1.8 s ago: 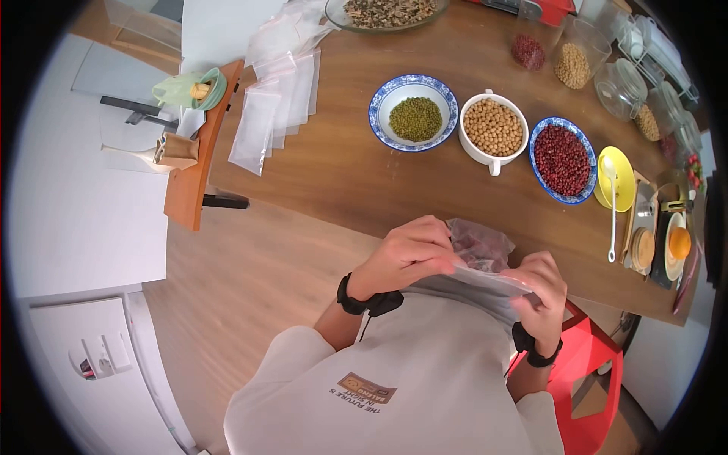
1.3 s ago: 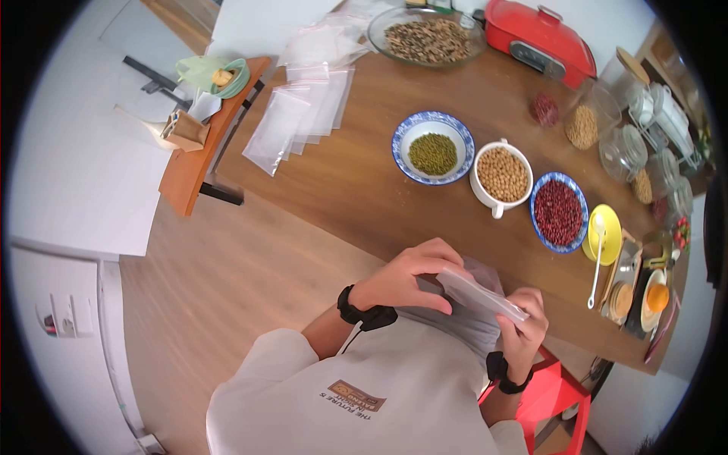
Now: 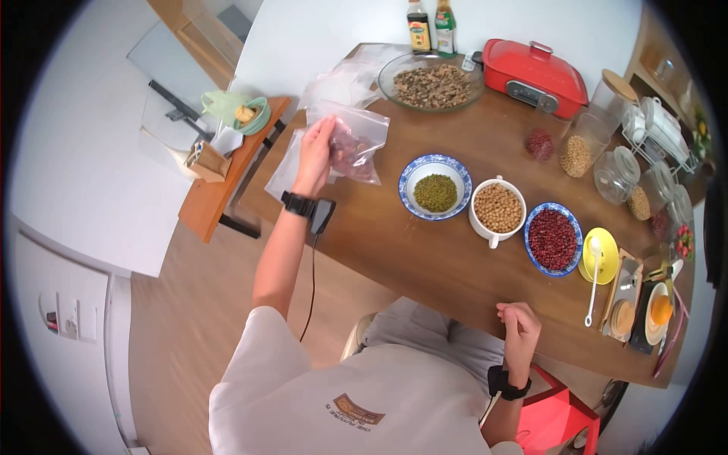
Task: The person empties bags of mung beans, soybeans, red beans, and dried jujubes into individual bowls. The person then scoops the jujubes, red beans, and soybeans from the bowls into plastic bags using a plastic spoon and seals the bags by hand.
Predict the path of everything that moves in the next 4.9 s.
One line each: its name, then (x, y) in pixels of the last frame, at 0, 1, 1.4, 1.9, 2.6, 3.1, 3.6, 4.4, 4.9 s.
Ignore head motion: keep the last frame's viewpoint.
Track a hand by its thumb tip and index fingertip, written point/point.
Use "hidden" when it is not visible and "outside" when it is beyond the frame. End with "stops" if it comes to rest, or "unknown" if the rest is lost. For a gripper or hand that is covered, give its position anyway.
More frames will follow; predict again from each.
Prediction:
clear zip bag of dried jujubes: (353, 144) (398, 112) stops
clear plastic zip bag: (284, 173) (284, 173) (284, 173) (284, 173) (306, 168) (353, 203) (465, 282) (477, 298) (475, 298)
left hand: (328, 118)/(340, 124) (384, 86)/(389, 92) (381, 93)/(384, 97) (335, 137)/(333, 120) (309, 159)/(319, 151) (356, 206)/(372, 198) (464, 317)/(467, 317) (459, 327)/(493, 294) (442, 325)/(481, 265)
right hand: (507, 309)/(500, 307) (506, 306)/(501, 304) (504, 307)/(502, 305) (503, 306)/(499, 305) (505, 307)/(502, 304) (502, 310)/(501, 306) (484, 335)/(489, 320) (471, 333)/(482, 320) (476, 331)/(480, 316)

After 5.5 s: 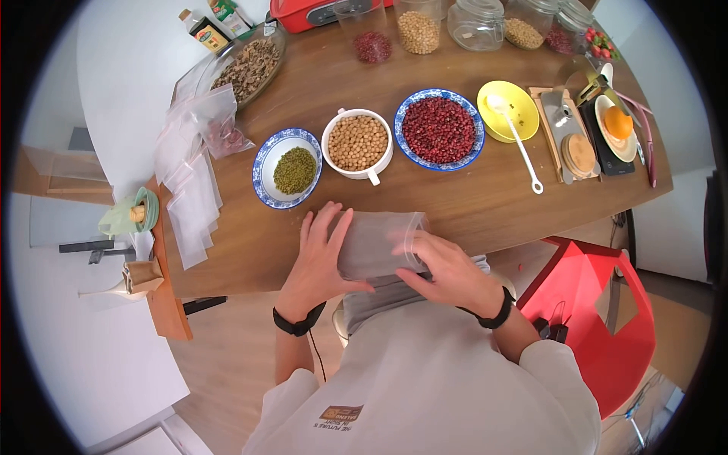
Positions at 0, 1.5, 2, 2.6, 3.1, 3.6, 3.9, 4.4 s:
clear plastic zip bag: (380, 243) (339, 242) (347, 240) (365, 228) (368, 230) (378, 247) (379, 247) (385, 255)
blue-and-white bowl of red beans: (439, 130) (440, 130) (440, 172) (438, 204) stops
left hand: (371, 283)/(354, 212) (358, 265)/(366, 254) (369, 271)/(368, 255) (370, 264)/(368, 245) (377, 264)/(376, 248) (375, 282)/(377, 273) (376, 289)/(381, 262) (378, 293)/(368, 211)
right hand: (400, 275)/(405, 256) (452, 191)/(450, 167) (452, 237)/(451, 213) (460, 264)/(459, 245) (472, 263)/(475, 237) (416, 292)/(420, 283) (416, 290)/(423, 284) (413, 300)/(419, 283)

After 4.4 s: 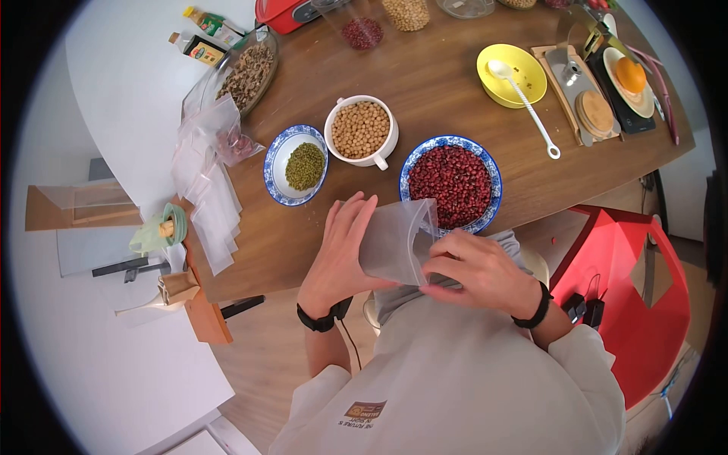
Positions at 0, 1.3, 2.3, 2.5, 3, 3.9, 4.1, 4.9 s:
clear plastic zip bag: (396, 241) (396, 241) (383, 240) (391, 231) (396, 225) stops
long white plastic spoon: (529, 106) (529, 106) (553, 108) (554, 204) (527, 207) (447, 264) (461, 261) (529, 195)
left hand: (397, 281)/(375, 197) (400, 277)/(377, 203) (393, 275)/(362, 204) (397, 265)/(372, 194) (398, 257)/(375, 187) stops
right hand: (429, 286)/(433, 268) (424, 277)/(422, 259) (587, 125)/(568, 112) (586, 232)/(569, 214) (542, 223)/(532, 214) (468, 281)/(457, 267) (484, 284)/(473, 273) (567, 207)/(547, 197)

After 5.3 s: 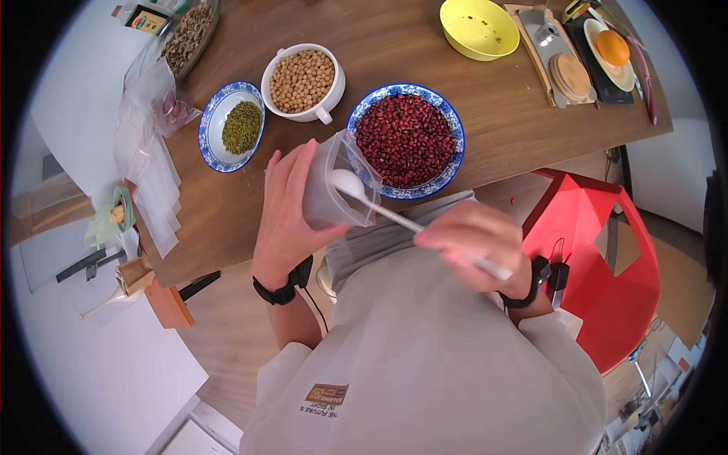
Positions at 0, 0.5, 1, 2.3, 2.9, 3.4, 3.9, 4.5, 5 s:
long white plastic spoon: (414, 226) (492, 166) (496, 151) (494, 154) (412, 225) (483, 164) (452, 194) (487, 164) (490, 157)
right hand: (439, 244)/(428, 233) (513, 196)/(505, 182) (537, 165)/(516, 153) (520, 171)/(506, 160) (446, 243)/(426, 236) (506, 183)/(495, 170) (489, 207)/(471, 194) (504, 190)/(496, 173) (526, 175)/(507, 161)

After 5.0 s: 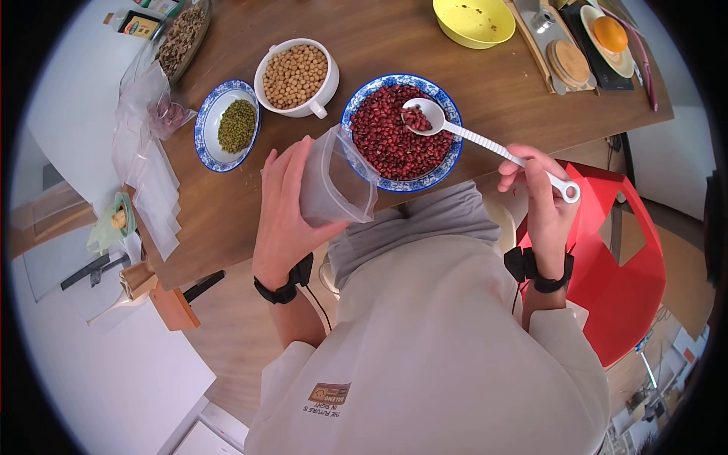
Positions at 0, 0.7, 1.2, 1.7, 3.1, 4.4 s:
long white plastic spoon: (489, 144) (452, 186) (484, 154) (414, 216) stops
right hand: (527, 163)/(507, 149) (477, 222)/(466, 213) (515, 170)/(499, 156) (449, 228)/(433, 216) (441, 239)/(427, 228) (444, 237)/(428, 229)

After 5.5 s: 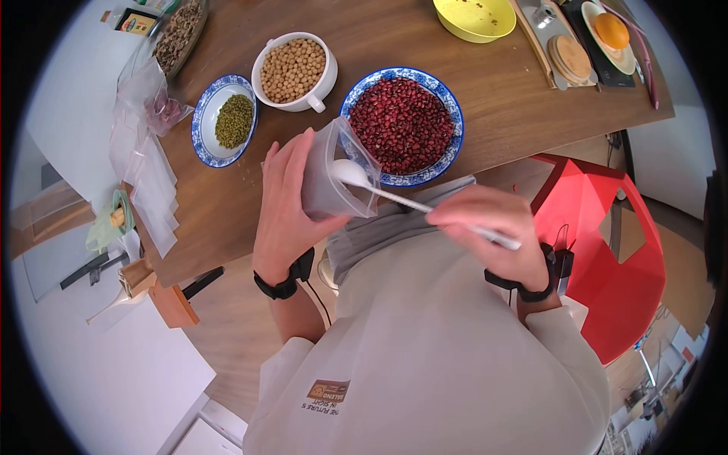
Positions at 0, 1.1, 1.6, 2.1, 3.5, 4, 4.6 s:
long white plastic spoon: (419, 206) (459, 167) (468, 163) (478, 148) (476, 151) (405, 220) (471, 158)
right hand: (452, 226)/(438, 212) (495, 187)/(481, 168) (493, 201)/(484, 186) (502, 169)/(492, 151) (500, 169)/(490, 152) (441, 232)/(428, 220) (491, 179)/(482, 164)

